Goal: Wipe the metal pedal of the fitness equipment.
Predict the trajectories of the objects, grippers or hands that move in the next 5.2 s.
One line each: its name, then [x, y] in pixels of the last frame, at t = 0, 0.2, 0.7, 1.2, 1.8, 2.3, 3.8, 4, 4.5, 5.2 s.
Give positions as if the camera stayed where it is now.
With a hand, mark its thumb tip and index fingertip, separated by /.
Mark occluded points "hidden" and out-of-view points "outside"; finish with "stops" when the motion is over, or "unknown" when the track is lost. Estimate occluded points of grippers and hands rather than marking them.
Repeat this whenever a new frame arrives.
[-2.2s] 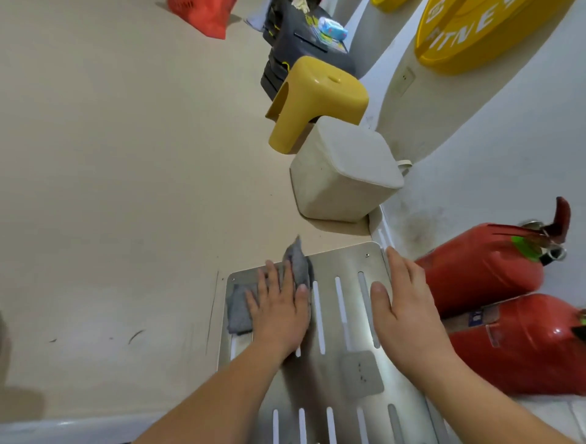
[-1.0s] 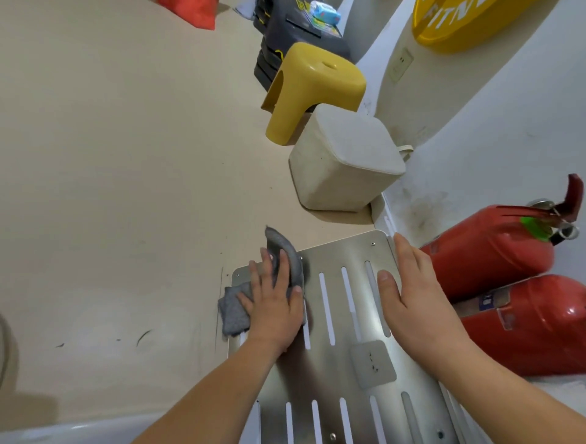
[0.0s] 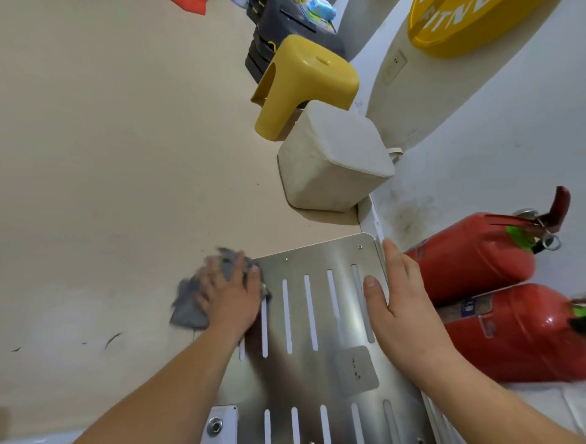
gray cleaning cloth: [212, 288] [254, 286] [306, 278] [314, 322] [334, 388] [250, 356] [354, 443] outside outside outside
left hand: [254, 268]/[240, 252] [299, 267]/[277, 247] [356, 288]/[337, 249] [364, 337]/[357, 300] [378, 418]/[378, 363] [280, 354]/[267, 322] outside/[423, 413] [339, 441]/[311, 393] outside outside
right hand: [371, 275]/[387, 234] [370, 276]/[386, 235] [377, 277]/[384, 237] [367, 276]/[386, 236] [405, 337]/[406, 295] [407, 339]/[404, 297] [432, 390]/[424, 340] [430, 387]/[422, 343] [454, 441]/[437, 377] outside

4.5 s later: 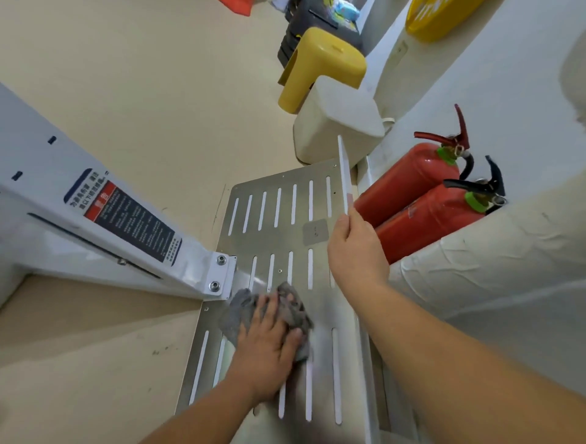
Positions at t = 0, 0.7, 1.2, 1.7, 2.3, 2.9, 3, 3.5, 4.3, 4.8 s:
gray cleaning cloth: [266, 316] [192, 395] [302, 381] [299, 373] [250, 385] [257, 319] [283, 295] [360, 232] [344, 187] [333, 156]
left hand: [296, 329]/[285, 295] [227, 369]/[205, 351] [352, 433]/[353, 377] [342, 412]/[342, 357] [286, 424]/[278, 369] [272, 328]/[268, 305] [282, 305]/[285, 294] [374, 202]/[375, 226] [298, 196]/[297, 184] [309, 189]/[303, 179]
right hand: [344, 215]/[348, 200] [347, 261]/[352, 236] [354, 272]/[356, 245] [351, 276]/[357, 247] [350, 277]/[355, 247] [350, 277]/[356, 248] [349, 276]/[356, 248] [407, 215]/[375, 224] [344, 170]/[346, 170] [334, 159]/[346, 144]

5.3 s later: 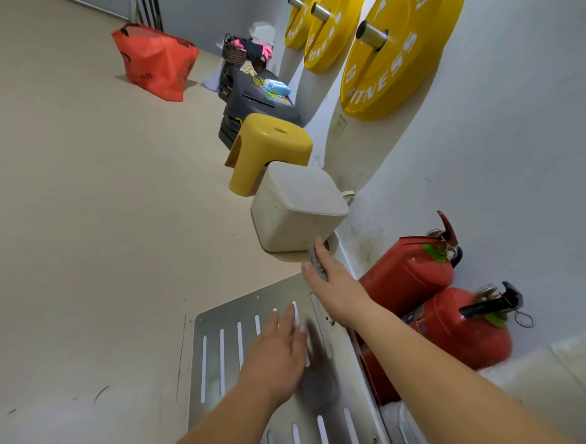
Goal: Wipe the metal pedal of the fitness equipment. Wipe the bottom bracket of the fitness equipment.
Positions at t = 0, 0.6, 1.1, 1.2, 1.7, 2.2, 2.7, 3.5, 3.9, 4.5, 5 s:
gray cleaning cloth: [318, 265] [316, 265] [354, 346] [364, 371] outside outside outside outside hidden hidden hidden
left hand: [299, 323]/[291, 300] [301, 326]/[288, 303] [335, 383]/[319, 343] [345, 413]/[328, 367] outside outside outside outside unknown
right hand: [302, 262]/[318, 235] [292, 266]/[313, 240] [347, 364]/[351, 325] [359, 394]/[362, 348] outside outside outside outside unknown

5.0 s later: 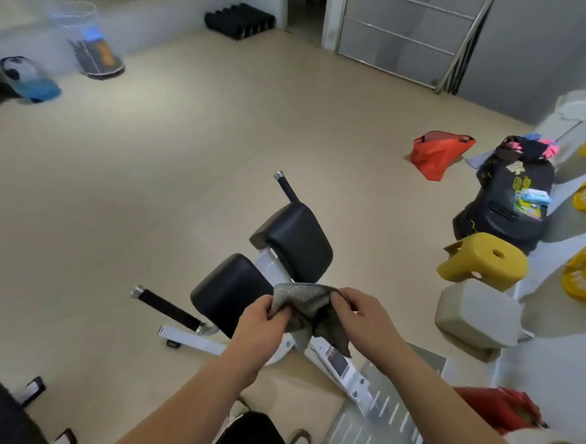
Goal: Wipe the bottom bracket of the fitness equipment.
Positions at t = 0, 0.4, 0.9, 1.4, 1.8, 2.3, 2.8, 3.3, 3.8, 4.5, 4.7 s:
gray cleaning cloth: [309, 313] [227, 310] [209, 286] [188, 247] [166, 199] [185, 186] [208, 199] [166, 201] [205, 293] [236, 341] [239, 342]
left hand: [287, 308]/[290, 313] [199, 294]/[210, 300] [182, 285]/[186, 282] [163, 233]/[193, 238] [170, 202]/[173, 190] [187, 184]/[198, 181] [214, 187]/[218, 196] [182, 195]/[179, 201] [218, 285]/[215, 290] [232, 318]/[243, 317] [233, 317]/[243, 315]
right hand: [334, 294]/[338, 316] [244, 278]/[255, 299] [227, 257]/[221, 261] [198, 222]/[191, 236] [169, 188]/[161, 192] [192, 185]/[193, 174] [220, 202]/[217, 199] [170, 205]/[165, 207] [213, 294]/[212, 294] [230, 334]/[238, 340] [231, 332]/[245, 344]

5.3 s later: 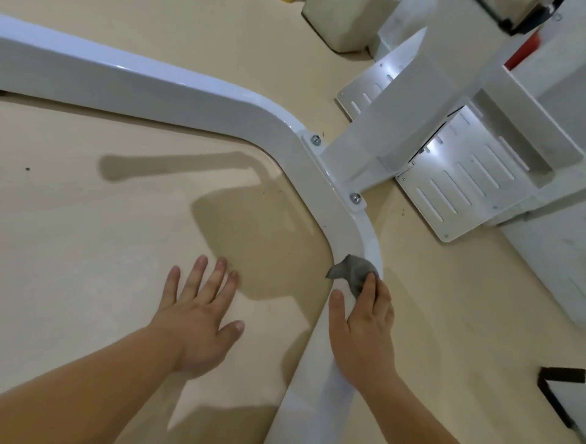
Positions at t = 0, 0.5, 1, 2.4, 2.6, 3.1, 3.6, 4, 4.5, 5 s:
gray cleaning cloth: [355, 276] [352, 273] [352, 247] [362, 265] [355, 241] [360, 253] [338, 344] outside [346, 334] [345, 292]
left hand: [242, 320]/[236, 270] [247, 317]/[236, 270] [248, 311]/[239, 265] [242, 323]/[235, 271] [246, 325]/[235, 272] [245, 328]/[234, 271] [243, 329]/[234, 270] [264, 376]/[272, 327] [193, 338]/[200, 280] [199, 350]/[201, 282]
right hand: [336, 293]/[371, 273] [337, 295]/[351, 266] [353, 239]/[379, 221] [343, 269]/[366, 269] [342, 247]/[358, 239] [341, 265]/[357, 254] [317, 348]/[372, 324] outside [304, 336]/[316, 310] [287, 313]/[327, 279]

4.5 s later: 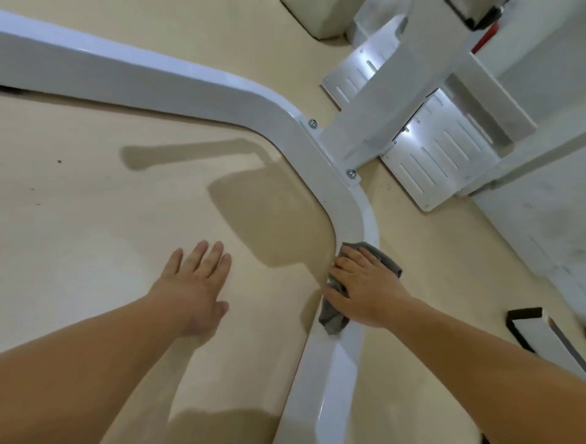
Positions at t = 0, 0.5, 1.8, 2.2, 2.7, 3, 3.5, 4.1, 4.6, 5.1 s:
gray cleaning cloth: [355, 282] [349, 252] [351, 279] [352, 250] [345, 203] [317, 137] [289, 142] [363, 87] [380, 88] [387, 83]
left hand: [229, 297]/[227, 250] [234, 307]/[228, 252] [234, 305]/[232, 259] [261, 242]/[254, 209] [183, 150]/[188, 108] [183, 182]/[181, 147] [175, 195]/[176, 151] [215, 154]/[217, 159] [234, 169]/[216, 166] [344, 110]/[347, 79]
right hand: [322, 286]/[327, 268] [304, 272]/[331, 245] [327, 281]/[339, 246] [344, 247]/[370, 223] [341, 184]/[356, 176] [324, 131]/[344, 114] [290, 135]/[298, 105] [386, 96]/[381, 41] [384, 114]/[405, 69] [381, 117]/[401, 71]

